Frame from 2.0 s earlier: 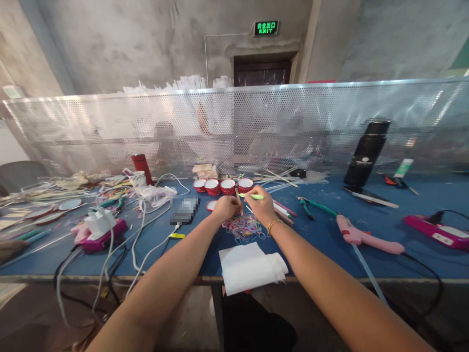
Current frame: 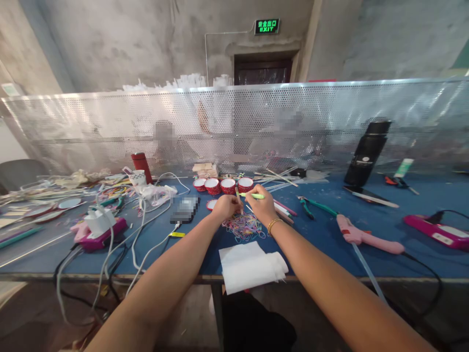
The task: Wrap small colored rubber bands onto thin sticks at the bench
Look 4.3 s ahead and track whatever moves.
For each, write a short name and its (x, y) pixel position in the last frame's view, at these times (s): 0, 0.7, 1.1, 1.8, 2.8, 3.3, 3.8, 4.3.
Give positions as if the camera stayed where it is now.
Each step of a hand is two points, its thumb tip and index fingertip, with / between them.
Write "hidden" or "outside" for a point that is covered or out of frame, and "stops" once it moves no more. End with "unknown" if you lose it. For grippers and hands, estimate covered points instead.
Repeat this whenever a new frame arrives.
light green pen-shaped tool: (253, 196) (254, 196) (254, 196) (254, 193) (264, 189) stops
left hand: (242, 207)/(242, 209) (242, 207)/(243, 208) (241, 207)/(243, 209) (243, 207)/(243, 208) (236, 200)/(238, 203) (240, 203)/(241, 204) (246, 204)/(247, 205) (244, 202)/(244, 204)
right hand: (248, 195)/(250, 198) (248, 194)/(251, 198) (248, 194)/(250, 198) (250, 192)/(251, 194) (256, 187)/(256, 189) stops

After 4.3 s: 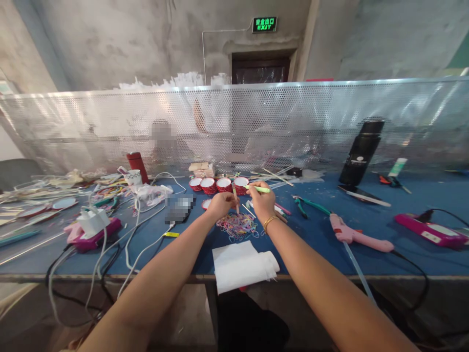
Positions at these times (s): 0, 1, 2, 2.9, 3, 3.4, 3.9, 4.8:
light green pen-shaped tool: (258, 189) (250, 194) stops
right hand: (251, 187)/(250, 187) (244, 193)/(245, 196) (242, 194)/(243, 198) (250, 182)/(249, 193) (250, 182)/(248, 192) (243, 191)/(247, 195) stops

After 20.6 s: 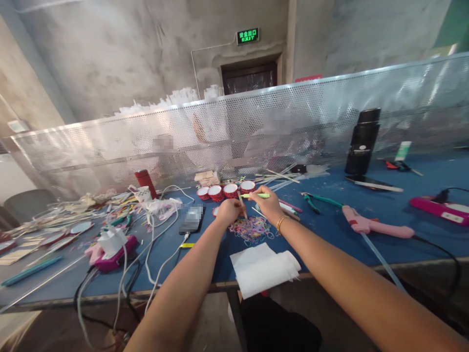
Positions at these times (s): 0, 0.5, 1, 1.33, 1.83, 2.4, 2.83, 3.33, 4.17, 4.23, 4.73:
right hand: (250, 191)/(254, 198) (249, 191)/(255, 197) (250, 191)/(255, 197) (250, 192)/(255, 198) (250, 193)/(254, 198) (250, 193)/(255, 199) (250, 194)/(254, 199) (251, 193)/(255, 197) (247, 203)/(247, 197) stops

